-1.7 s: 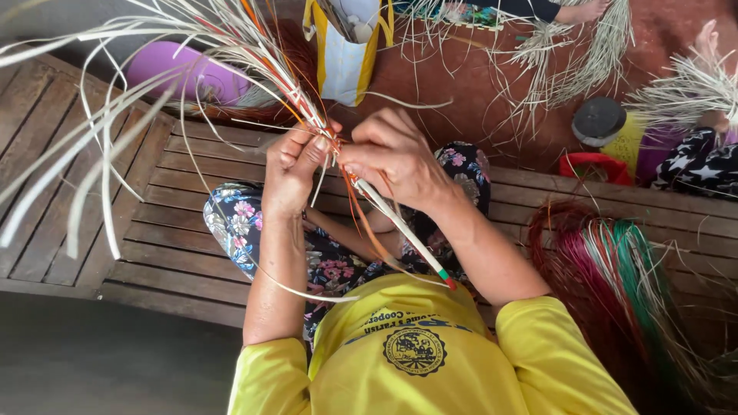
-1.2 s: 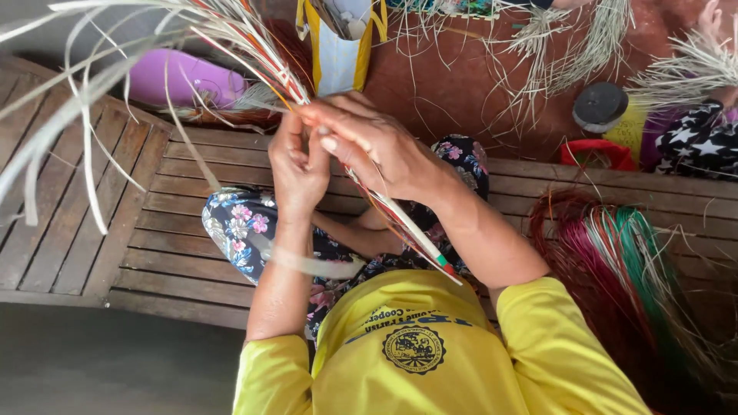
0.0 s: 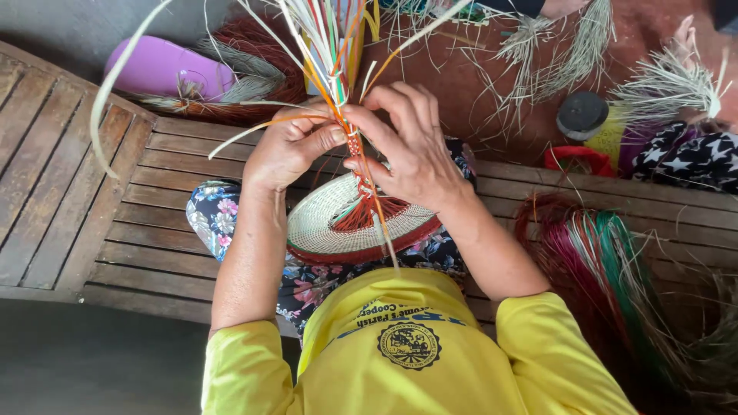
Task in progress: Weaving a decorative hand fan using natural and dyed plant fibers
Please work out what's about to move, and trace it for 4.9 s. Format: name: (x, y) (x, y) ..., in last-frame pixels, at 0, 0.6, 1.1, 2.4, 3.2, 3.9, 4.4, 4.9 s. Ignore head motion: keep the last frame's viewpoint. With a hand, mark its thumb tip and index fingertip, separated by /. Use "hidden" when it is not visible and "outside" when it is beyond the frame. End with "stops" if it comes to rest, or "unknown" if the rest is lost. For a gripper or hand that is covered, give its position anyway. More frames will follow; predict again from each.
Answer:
woven hand fan with braided handle and loose fibers: (363, 182) (362, 182) (363, 181) (346, 176) (350, 175) (355, 184) (349, 177) (343, 173)
left hand: (349, 129)/(350, 127) (348, 130)/(351, 131) (354, 135)/(359, 134) (333, 137)/(338, 117) (339, 142)/(347, 135) (342, 138)/(347, 144) (330, 147)/(340, 140) (333, 134)/(335, 121)
right hand: (343, 161)/(342, 114) (350, 151)/(336, 147) (357, 124)/(359, 117) (353, 138)/(348, 116) (348, 162)/(349, 119) (355, 162)/(339, 167) (335, 149)/(335, 132) (352, 154)/(338, 139)

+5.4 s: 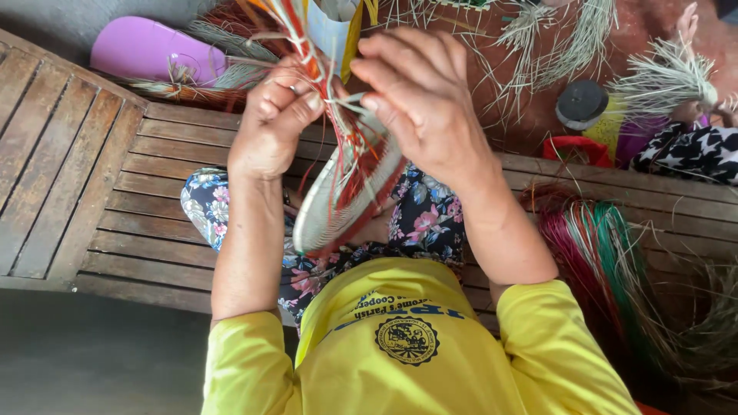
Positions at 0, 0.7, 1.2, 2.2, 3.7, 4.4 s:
woven hand fan with braided handle and loose fibers: (348, 144) (362, 165) (363, 175) (359, 176) (356, 153) (360, 155)
left hand: (325, 97)/(316, 89) (347, 130)/(360, 126) (350, 125)/(352, 133) (350, 115)/(348, 128) (334, 113)/(322, 116) (341, 107)/(347, 96)
right hand: (368, 100)/(356, 66) (365, 114)/(370, 92) (345, 145)/(336, 135) (351, 146)/(343, 146) (344, 105)/(355, 67) (337, 123)/(346, 83)

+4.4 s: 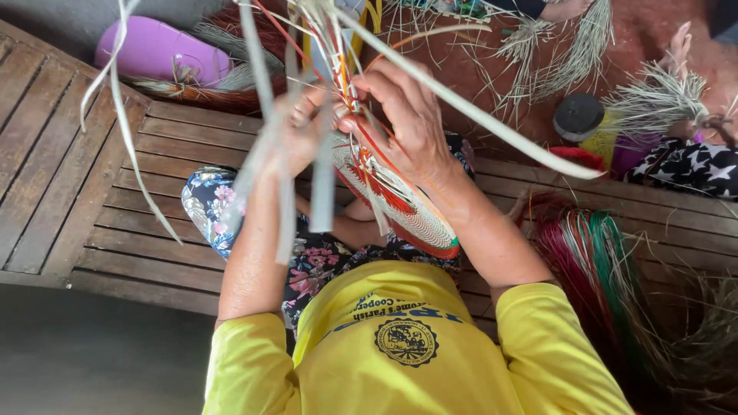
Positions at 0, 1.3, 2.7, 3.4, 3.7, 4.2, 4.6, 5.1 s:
woven hand fan with braided handle and loose fibers: (364, 156) (362, 159) (346, 163) (355, 157) (372, 168) stops
left hand: (347, 109)/(353, 98) (344, 112)/(351, 110) (319, 107)/(331, 102) (336, 103)/(319, 118) (361, 124)/(381, 107) (362, 123)/(372, 110) (363, 121)/(370, 112) (364, 121)/(367, 115)
right hand: (345, 123)/(355, 84) (346, 124)/(345, 119) (336, 142)/(329, 133) (367, 117)/(370, 90) (391, 85)/(395, 92) (368, 147)/(376, 91) (366, 135)/(356, 131) (360, 92)/(377, 74)

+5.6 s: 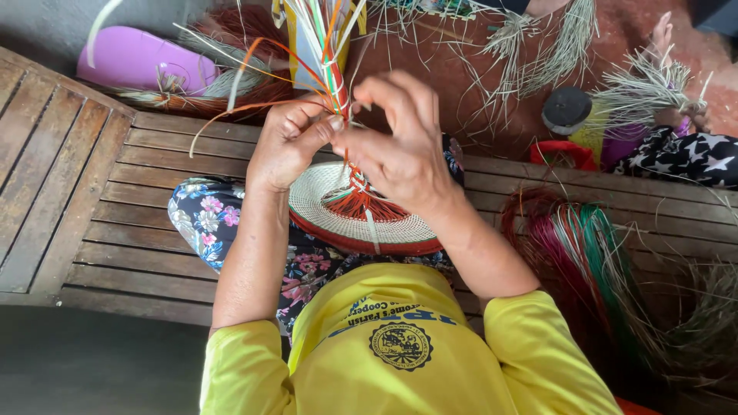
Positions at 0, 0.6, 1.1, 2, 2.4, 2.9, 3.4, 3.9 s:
woven hand fan with braided handle and loose fibers: (357, 181) (348, 178) (345, 180) (346, 178) (328, 176) (327, 195) (326, 192) (319, 158)
left hand: (340, 122)/(349, 119) (326, 132)/(343, 121) (326, 139)/(334, 135) (330, 138)/(338, 139) (309, 139)/(318, 122) (330, 126)/(319, 151) (319, 168)/(291, 127) (295, 127)/(299, 103)
right hand: (339, 142)/(339, 136) (363, 138)/(353, 106) (329, 130)/(333, 111) (326, 131)/(325, 129) (360, 198)/(356, 192) (346, 212)/(340, 211) (349, 209)/(341, 209) (381, 169)/(373, 133)

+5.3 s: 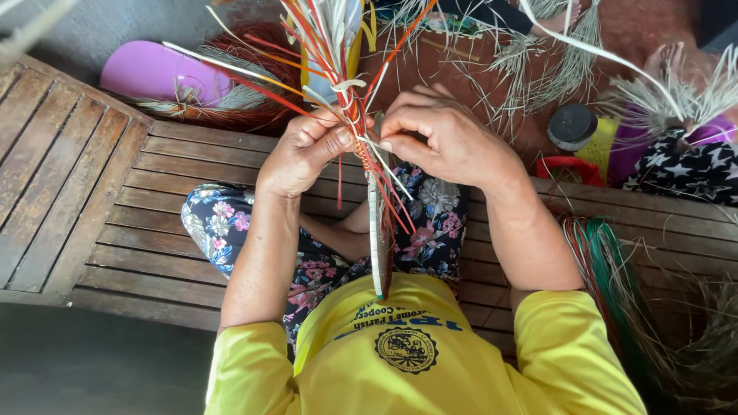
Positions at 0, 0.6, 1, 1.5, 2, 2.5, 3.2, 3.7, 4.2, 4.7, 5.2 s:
woven hand fan with braided handle and loose fibers: (369, 165) (371, 166) (366, 164) (368, 173) (366, 176) (369, 182) (366, 186) (363, 191) (367, 191) (373, 187) (365, 190)
left hand: (354, 132)/(365, 109) (355, 140)/(368, 120) (350, 131)/(362, 121) (347, 131)/(362, 112) (343, 122)/(360, 103) (353, 142)/(363, 126) (358, 148)/(367, 132) (358, 145)/(369, 128) (366, 150)/(377, 133) (372, 151)/(379, 142) (362, 141)/(372, 141)
right hand: (381, 145)/(379, 144) (378, 100)/(387, 105) (367, 145)/(369, 115) (360, 154)/(349, 153) (376, 151)/(375, 125) (365, 146)/(354, 143) (366, 162)/(367, 140) (367, 169)/(366, 168) (368, 161)/(358, 154) (371, 133)/(367, 130) (367, 158)/(356, 151)

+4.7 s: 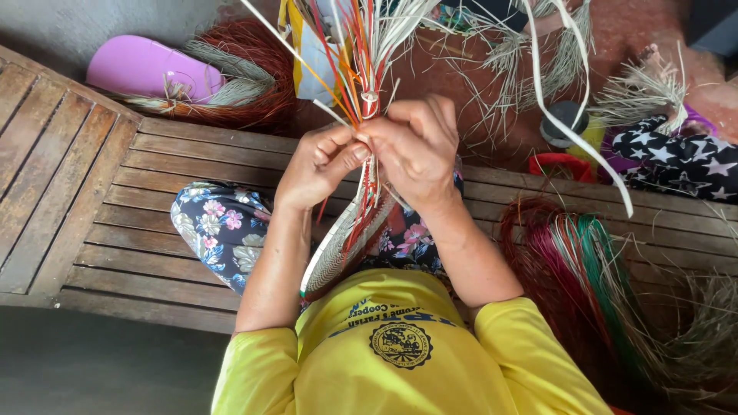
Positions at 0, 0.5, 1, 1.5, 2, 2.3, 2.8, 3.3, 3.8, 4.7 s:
woven hand fan with braided handle and loose fibers: (369, 184) (361, 187) (367, 177) (366, 165) (357, 176) (351, 178) (351, 181) (353, 177) (356, 183) (341, 162)
left hand: (368, 148)/(374, 139) (358, 138)/(367, 137) (366, 135)/(366, 120) (351, 114)/(358, 77) (344, 139)/(358, 128) (340, 136)/(343, 122) (336, 134)/(343, 128) (336, 133)/(342, 128) (338, 128)/(346, 127) (335, 137)/(339, 150)
right hand: (367, 129)/(363, 126) (363, 155)/(352, 148) (380, 137)/(362, 119) (386, 121)/(382, 108) (355, 89)/(362, 84) (347, 153)/(341, 111) (333, 143)/(331, 130) (350, 137)/(347, 128) (351, 151)/(342, 151) (339, 198)/(326, 193)

